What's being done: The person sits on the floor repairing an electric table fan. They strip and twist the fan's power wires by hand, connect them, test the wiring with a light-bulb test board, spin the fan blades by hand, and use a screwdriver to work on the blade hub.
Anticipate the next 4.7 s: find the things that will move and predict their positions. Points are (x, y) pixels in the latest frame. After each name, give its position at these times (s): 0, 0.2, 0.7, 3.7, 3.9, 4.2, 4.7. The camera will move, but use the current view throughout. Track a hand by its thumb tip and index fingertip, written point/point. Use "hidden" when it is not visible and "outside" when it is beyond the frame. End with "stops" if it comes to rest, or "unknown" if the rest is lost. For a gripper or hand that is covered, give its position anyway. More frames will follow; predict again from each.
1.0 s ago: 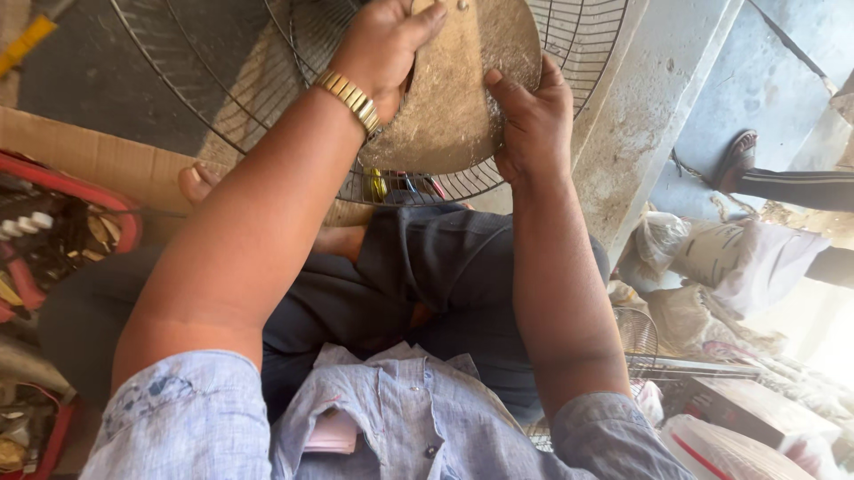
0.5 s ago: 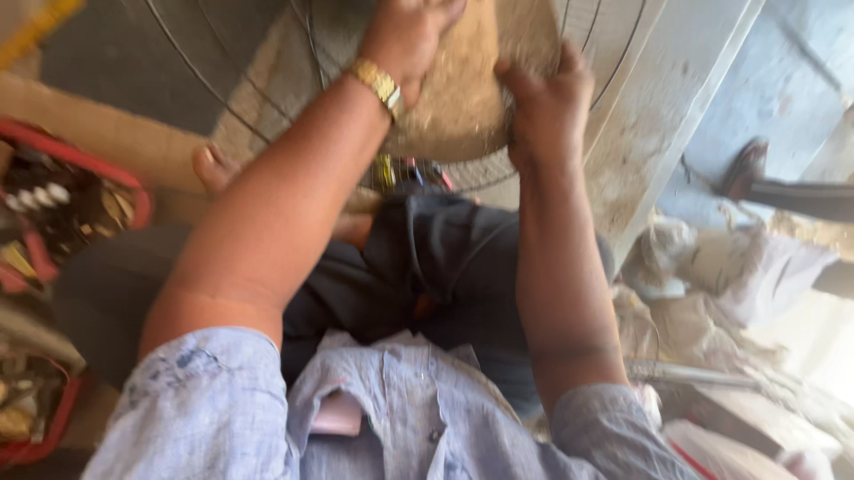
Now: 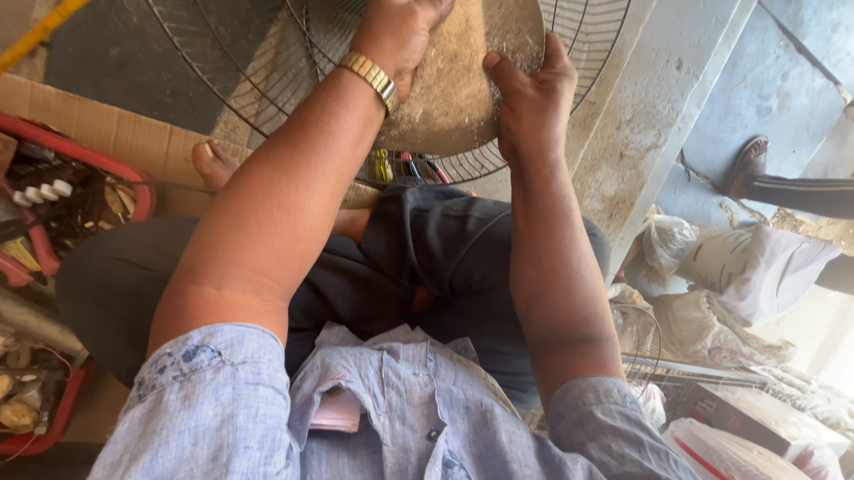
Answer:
dusty beige fan blade assembly: (454, 69) (454, 62) (419, 3) (488, 83) (482, 68) (476, 61) (458, 29)
left hand: (452, 0)/outside outside outside (487, 35)/(476, 11) (482, 36)/(473, 29) (466, 43)/(428, 28) (171, 64)/(186, 16)
right hand: (491, 55)/(509, 23) (492, 57)/(512, 25) (569, 17)/outside unknown

